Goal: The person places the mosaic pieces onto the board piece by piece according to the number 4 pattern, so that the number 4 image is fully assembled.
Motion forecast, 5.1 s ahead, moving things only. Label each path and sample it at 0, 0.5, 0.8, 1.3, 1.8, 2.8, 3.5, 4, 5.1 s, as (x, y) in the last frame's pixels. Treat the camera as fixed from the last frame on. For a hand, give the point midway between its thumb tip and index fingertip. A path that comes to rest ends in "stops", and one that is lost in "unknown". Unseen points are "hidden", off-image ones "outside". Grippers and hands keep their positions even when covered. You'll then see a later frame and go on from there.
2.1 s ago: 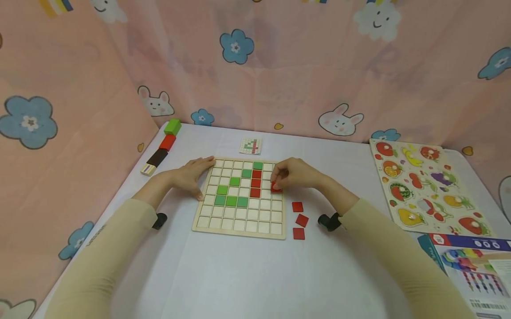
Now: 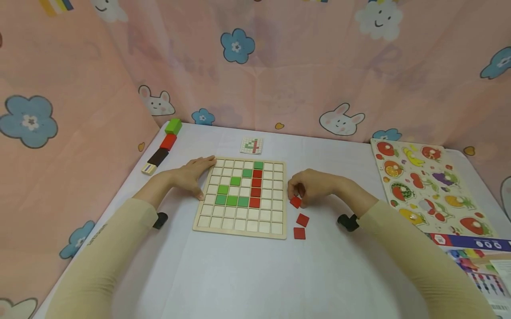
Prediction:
red square mosaic tile: (295, 202) (287, 200) (271, 206) (254, 208) (253, 213) stops
red square mosaic tile: (303, 220) (303, 220) (303, 220) (303, 220) (303, 220) (299, 211) (253, 221) stops
red square mosaic tile: (299, 233) (299, 233) (299, 233) (299, 233) (299, 233) (299, 233) (299, 233) (299, 233) (283, 209)
right hand: (297, 204) (286, 197) (271, 203) (257, 206) (264, 209) (301, 212) (255, 217) (265, 221) (286, 209)

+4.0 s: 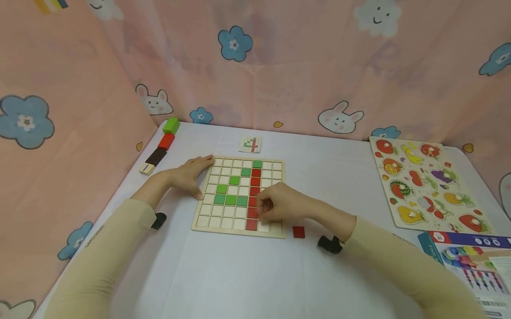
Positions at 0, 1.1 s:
red square mosaic tile: (299, 231) (282, 208)
right hand: (264, 220) (285, 208)

